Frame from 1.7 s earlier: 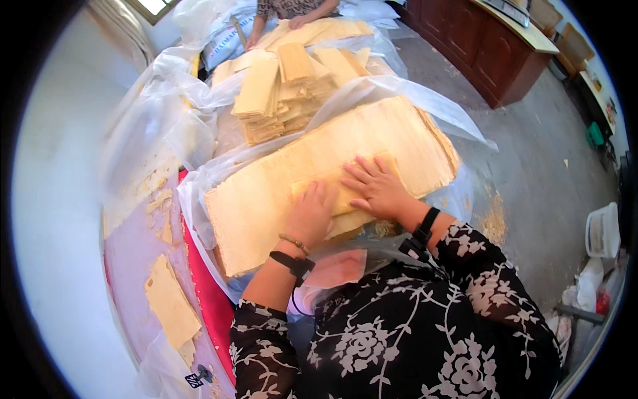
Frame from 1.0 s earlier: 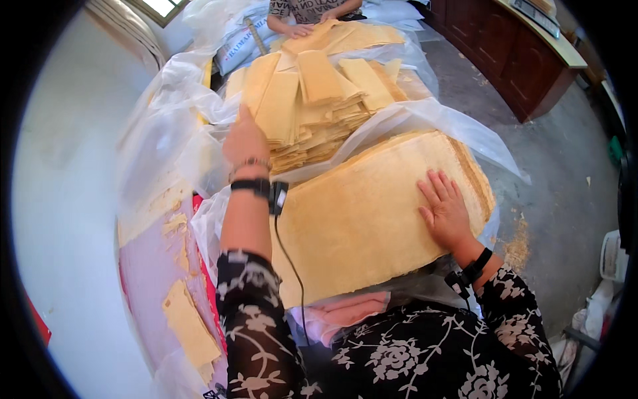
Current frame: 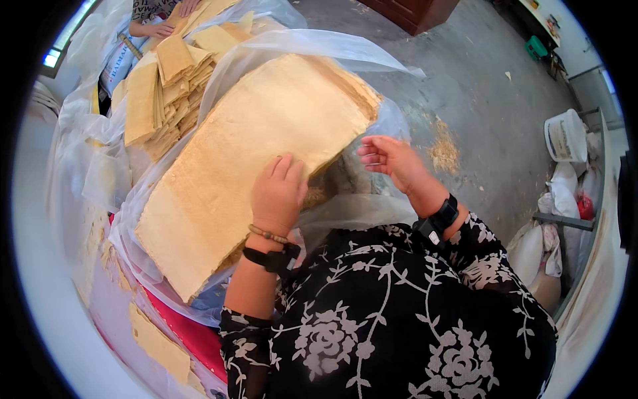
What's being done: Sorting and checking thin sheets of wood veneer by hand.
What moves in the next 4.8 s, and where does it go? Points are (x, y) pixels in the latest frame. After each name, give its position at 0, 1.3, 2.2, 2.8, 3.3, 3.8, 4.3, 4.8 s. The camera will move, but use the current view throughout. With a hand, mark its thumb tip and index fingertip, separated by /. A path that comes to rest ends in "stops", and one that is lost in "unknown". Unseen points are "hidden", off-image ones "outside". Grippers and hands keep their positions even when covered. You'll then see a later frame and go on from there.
pale yellow veneer sheet: (249, 160) (226, 166) (212, 171) (223, 165) (217, 182) (205, 193) (225, 189) (249, 165)
left hand: (300, 178)/(297, 158) (242, 193)/(243, 192) (277, 197)/(269, 185) (152, 258)/(161, 234) (188, 258)/(185, 248) (188, 266)/(195, 247) (257, 296)/(259, 277) (238, 235)/(235, 218)
right hand: (374, 133)/(364, 137) (343, 104)/(341, 109) (289, 83)/(286, 74) (339, 100)/(338, 103) (264, 174)/(235, 152) (227, 242)/(204, 232) (281, 206)/(271, 209) (312, 165)/(304, 163)

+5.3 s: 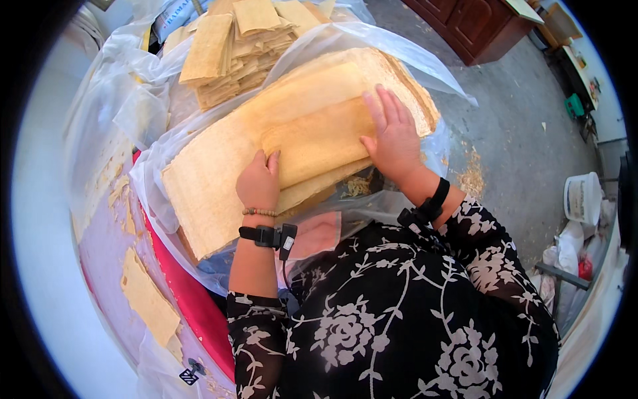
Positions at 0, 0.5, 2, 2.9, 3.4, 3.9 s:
pale yellow veneer sheet: (321, 140) (321, 138) (304, 140) (295, 143) (153, 102) (187, 105)
left hand: (276, 151)/(264, 164) (305, 171)/(307, 138) (308, 157)/(288, 127) (266, 155)/(265, 146) (154, 121)/(151, 121) (170, 121)/(162, 120)
right hand: (359, 132)/(367, 112) (369, 156)/(349, 125) (328, 142)/(314, 119) (353, 115)/(352, 88) (369, 119)/(361, 97) (366, 122)/(356, 99)

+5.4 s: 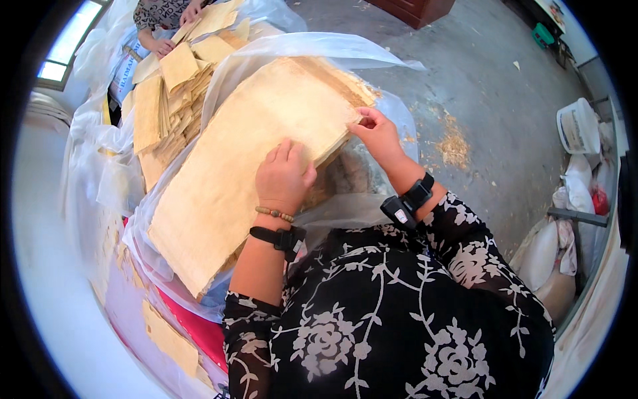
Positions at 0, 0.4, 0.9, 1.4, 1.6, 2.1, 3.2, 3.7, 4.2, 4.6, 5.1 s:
pale yellow veneer sheet: (249, 160) (249, 160) (249, 160) (229, 172) (223, 177) (239, 194) (240, 191) (242, 203) (240, 179) (251, 182) (253, 174)
left hand: (306, 163)/(298, 146) (303, 164)/(296, 148) (337, 131)/(315, 125) (212, 176)/(215, 186) (240, 168)/(237, 165) (211, 191)/(209, 186) (219, 286)/(235, 278) (245, 265)/(249, 253) (283, 238)/(298, 229) (240, 251)/(233, 231) (237, 217)/(216, 206)
right hand: (346, 124)/(351, 109) (351, 120)/(345, 114) (330, 122)/(345, 124) (338, 116)/(343, 118) (304, 112)/(308, 91) (282, 127)/(278, 120) (265, 170)/(273, 166) (246, 178)/(230, 162) (293, 191)/(275, 192) (286, 163)/(287, 162) (277, 141)/(289, 130)

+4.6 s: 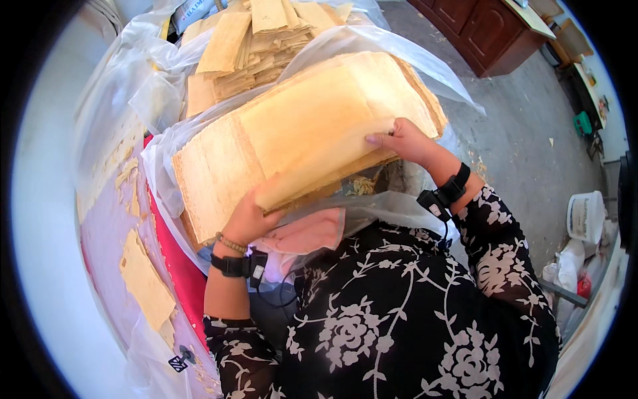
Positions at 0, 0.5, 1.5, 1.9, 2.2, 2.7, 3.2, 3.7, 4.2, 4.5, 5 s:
pale yellow veneer sheet: (317, 145) (318, 138) (311, 143) (311, 141) (311, 145) (303, 142) (164, 70) (197, 98) stops
left hand: (281, 206)/(282, 184) (285, 173)/(268, 154) (263, 162)/(262, 173) (321, 157)/(303, 120) (339, 169)/(317, 128) (290, 166)/(289, 145) (170, 102)/(160, 97) (184, 98)/(183, 95) (396, 156)/(395, 129) (396, 152)/(391, 129) (412, 145)/(403, 125)
right hand: (367, 140)/(364, 140) (359, 118)/(371, 114) (361, 118)/(360, 117) (352, 114)/(367, 115) (325, 153)/(311, 126) (334, 124)/(325, 102) (371, 119)/(363, 95) (366, 120)/(361, 96) (448, 141)/(438, 138) (436, 138)/(428, 135) (431, 121)/(433, 126)

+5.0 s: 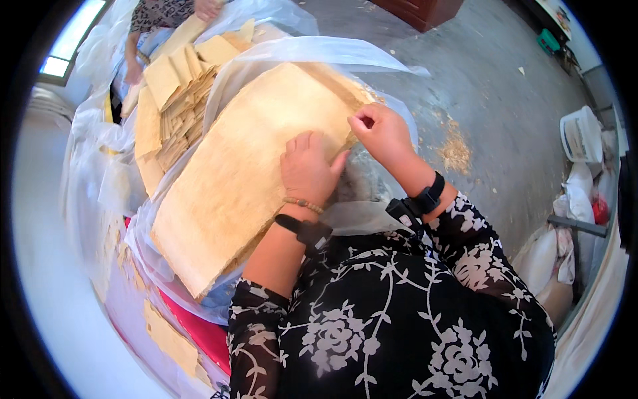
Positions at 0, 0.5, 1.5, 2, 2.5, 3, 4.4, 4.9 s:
pale yellow veneer sheet: (247, 168) (245, 170) (223, 193) (219, 202) (223, 209) (217, 201) (257, 173) (273, 172)
left hand: (342, 151)/(324, 136) (333, 126)/(317, 135) (201, 263)/(206, 263) (202, 277)/(206, 279) (199, 300)/(197, 301) (247, 231)/(233, 220) (275, 278)/(284, 260) (241, 233)/(241, 219)
right hand: (354, 118)/(361, 121) (349, 105)/(339, 114) (256, 176)/(266, 170) (236, 208)/(248, 197) (234, 204)/(238, 196) (183, 231)/(188, 217) (312, 201)/(295, 197) (294, 155)/(289, 152)

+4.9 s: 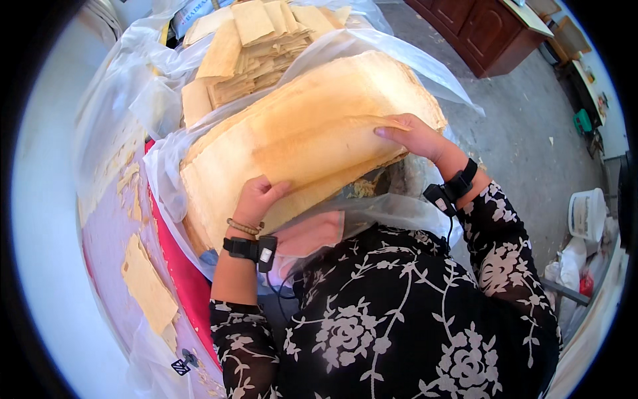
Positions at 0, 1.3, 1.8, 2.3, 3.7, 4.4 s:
pale yellow veneer sheet: (327, 148) (325, 148) (312, 136) (306, 136) (195, 98) (221, 91)
left hand: (289, 191)/(291, 177) (277, 181)/(281, 180) (321, 161)/(294, 131) (335, 166)/(317, 127) (193, 112)/(193, 110) (354, 175)/(359, 147)
right hand: (376, 132)/(368, 129) (374, 135)/(373, 136) (354, 113)/(372, 119) (343, 119)/(354, 91) (362, 131)/(354, 106) (439, 138)/(429, 137)

